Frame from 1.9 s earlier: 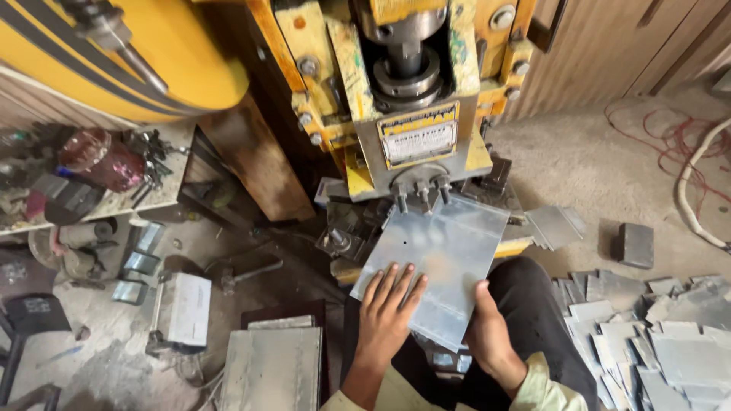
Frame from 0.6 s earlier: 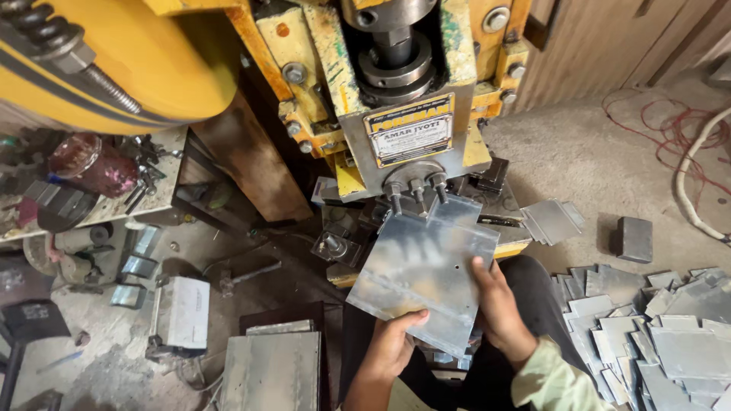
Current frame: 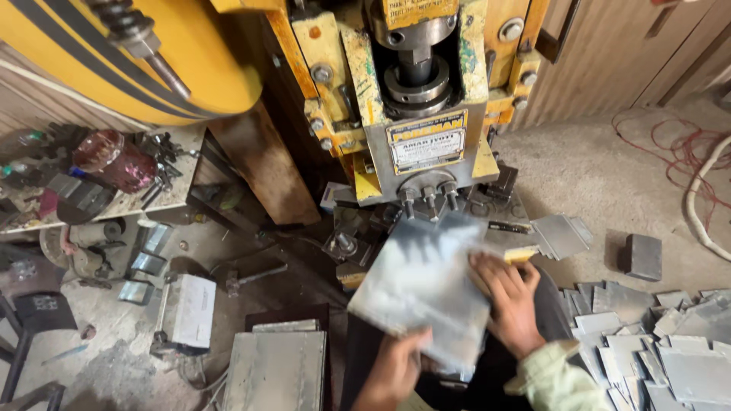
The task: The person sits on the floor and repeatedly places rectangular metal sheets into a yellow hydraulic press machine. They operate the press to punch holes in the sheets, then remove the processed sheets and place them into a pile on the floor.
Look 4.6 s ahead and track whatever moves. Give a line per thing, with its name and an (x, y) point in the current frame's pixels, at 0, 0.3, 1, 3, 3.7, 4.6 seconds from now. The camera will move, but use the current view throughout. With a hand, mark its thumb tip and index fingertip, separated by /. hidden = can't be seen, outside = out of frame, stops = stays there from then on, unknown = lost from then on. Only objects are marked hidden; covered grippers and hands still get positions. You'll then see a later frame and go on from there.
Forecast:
rectangular metal sheet: (425, 285) (463, 306) (444, 255) hidden hidden hidden
rectangular metal sheet: (276, 372) (276, 372) (276, 372) (270, 380) (290, 355) (438, 274)
left hand: (422, 329)/(432, 314) (407, 395)/(437, 375) (421, 303)/(440, 277) (335, 360)/(316, 336) (241, 392)/(242, 381) (420, 354)/(430, 319)
right hand: (480, 303)/(481, 266) (481, 341)/(493, 320) (472, 262)/(474, 251) (620, 339)/(638, 322) (467, 356)/(459, 347) (474, 304)/(461, 295)

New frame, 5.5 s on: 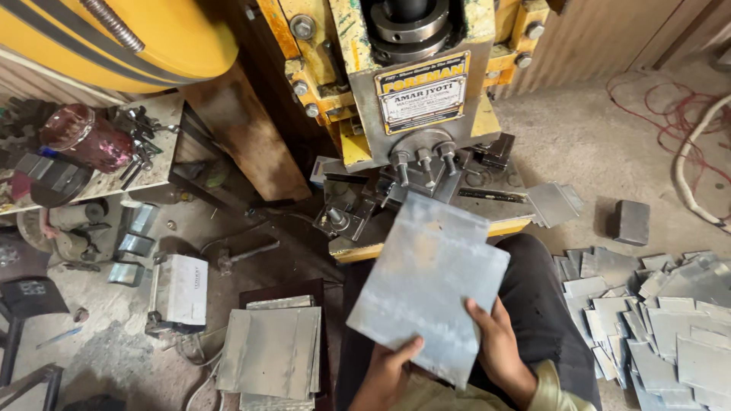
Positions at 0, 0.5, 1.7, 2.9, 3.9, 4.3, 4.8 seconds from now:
rectangular metal sheet: (428, 285) (429, 248) (434, 220) (432, 230) hidden hidden hidden
rectangular metal sheet: (267, 352) (267, 352) (267, 352) (267, 352) (266, 351) (261, 366) (404, 280)
left hand: (418, 338)/(408, 314) (418, 281)/(420, 265) (407, 282)/(431, 245) (419, 274)/(422, 262) (326, 339)/(311, 315) (307, 354)/(301, 333) (327, 312)/(308, 297)
right hand: (472, 304)/(466, 287) (496, 256)/(487, 248) (465, 230)/(466, 216) (471, 231)/(462, 224) unknown

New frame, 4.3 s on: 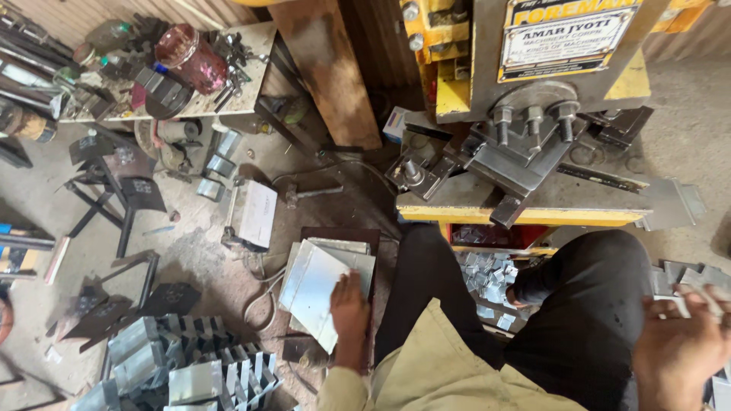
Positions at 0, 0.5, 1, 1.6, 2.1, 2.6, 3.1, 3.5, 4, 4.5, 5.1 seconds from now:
rectangular metal sheet: (316, 291) (484, 250) (524, 220) (524, 262) (520, 234) (532, 217) (552, 261) (548, 213) (549, 214) (516, 259) (539, 210)
left hand: (357, 292)/(355, 271) (389, 260)/(372, 241) (460, 287)/(459, 263) (468, 287)/(489, 263) (490, 272)/(491, 253) (497, 244)/(503, 232) (464, 335)/(502, 304) (494, 288)/(515, 238) (486, 250)/(514, 237) (477, 299)/(478, 287) (500, 241)/(502, 229)
right hand: (688, 302)/(699, 298) (513, 329)/(505, 296) (550, 250)/(541, 233) (570, 273)/(547, 252) (554, 250)/(548, 235) (593, 233)/(637, 209) (567, 295)/(573, 278) (562, 225)/(562, 210) (611, 237)/(575, 215) (550, 295)/(536, 280) (576, 228)/(560, 216)

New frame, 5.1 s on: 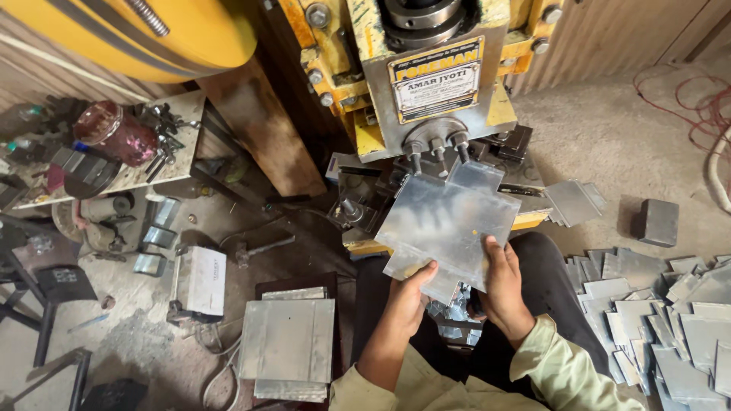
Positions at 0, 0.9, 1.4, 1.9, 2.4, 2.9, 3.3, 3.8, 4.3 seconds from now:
rectangular metal sheet: (287, 339) (276, 347) (331, 300) (438, 252) (448, 239) (432, 282) (440, 241) (437, 269) (461, 270)
left hand: (433, 264)/(433, 252) (333, 328)/(324, 305) (254, 337)/(241, 328) (363, 327)/(348, 311) (431, 274)/(450, 251) (414, 332)/(408, 314) (422, 273)/(418, 254) (420, 322)/(426, 286) (450, 372)/(444, 310)
right hand: (491, 238)/(477, 231) (654, 283)/(670, 275) (467, 327)/(453, 313) (461, 298)/(454, 286) (471, 275)/(459, 263) (473, 309)/(469, 295) (483, 246)/(470, 237) (498, 270)/(510, 234) (484, 295)/(488, 276)

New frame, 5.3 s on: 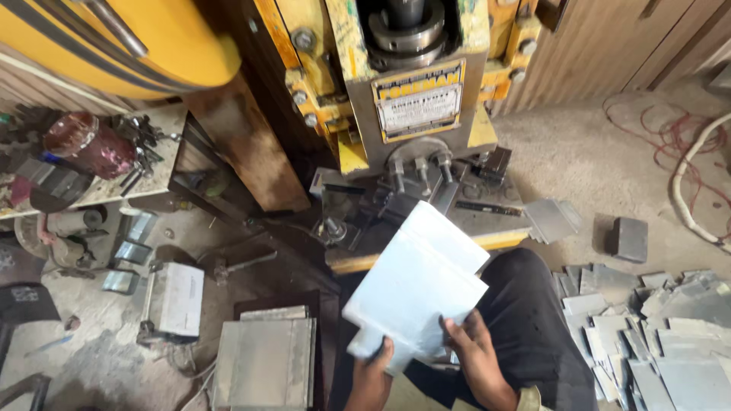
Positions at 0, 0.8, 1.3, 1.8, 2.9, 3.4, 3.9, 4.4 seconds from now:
rectangular metal sheet: (415, 288) (430, 246) (566, 266) hidden hidden hidden hidden hidden
rectangular metal sheet: (264, 363) (264, 363) (264, 363) (264, 358) (388, 304) (433, 257) (433, 250) (419, 300)
left hand: (391, 337)/(388, 317) (417, 286)/(422, 269) (348, 301)/(337, 286) (320, 343)/(317, 319) (296, 329)/(292, 316) (390, 336)/(376, 313) (416, 279)/(428, 259) (407, 342)/(400, 317)
right hand: (455, 318)/(453, 300) (469, 248)/(466, 236) (574, 320)/(591, 286) unknown

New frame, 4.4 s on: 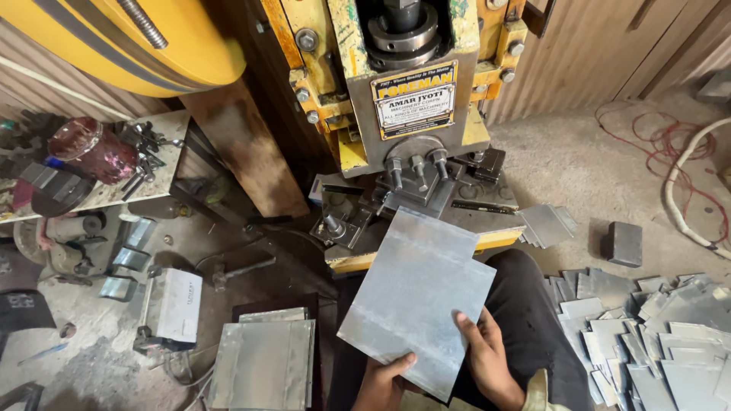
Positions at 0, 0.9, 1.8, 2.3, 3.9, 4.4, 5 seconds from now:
rectangular metal sheet: (417, 303) (422, 251) (447, 287) (435, 246) (427, 247) (479, 267) hidden
left hand: (405, 346)/(399, 323) (418, 284)/(419, 270) (427, 369)/(427, 337) (408, 317)/(429, 271) (413, 286)/(415, 275) (373, 312)/(376, 294) (319, 347)/(305, 329)
right hand: (460, 311)/(455, 296) (475, 263)/(478, 226) (479, 306)/(478, 289) (460, 254)/(461, 242) (462, 254)/(457, 245) (553, 292)/(551, 282) (548, 299)/(553, 292)

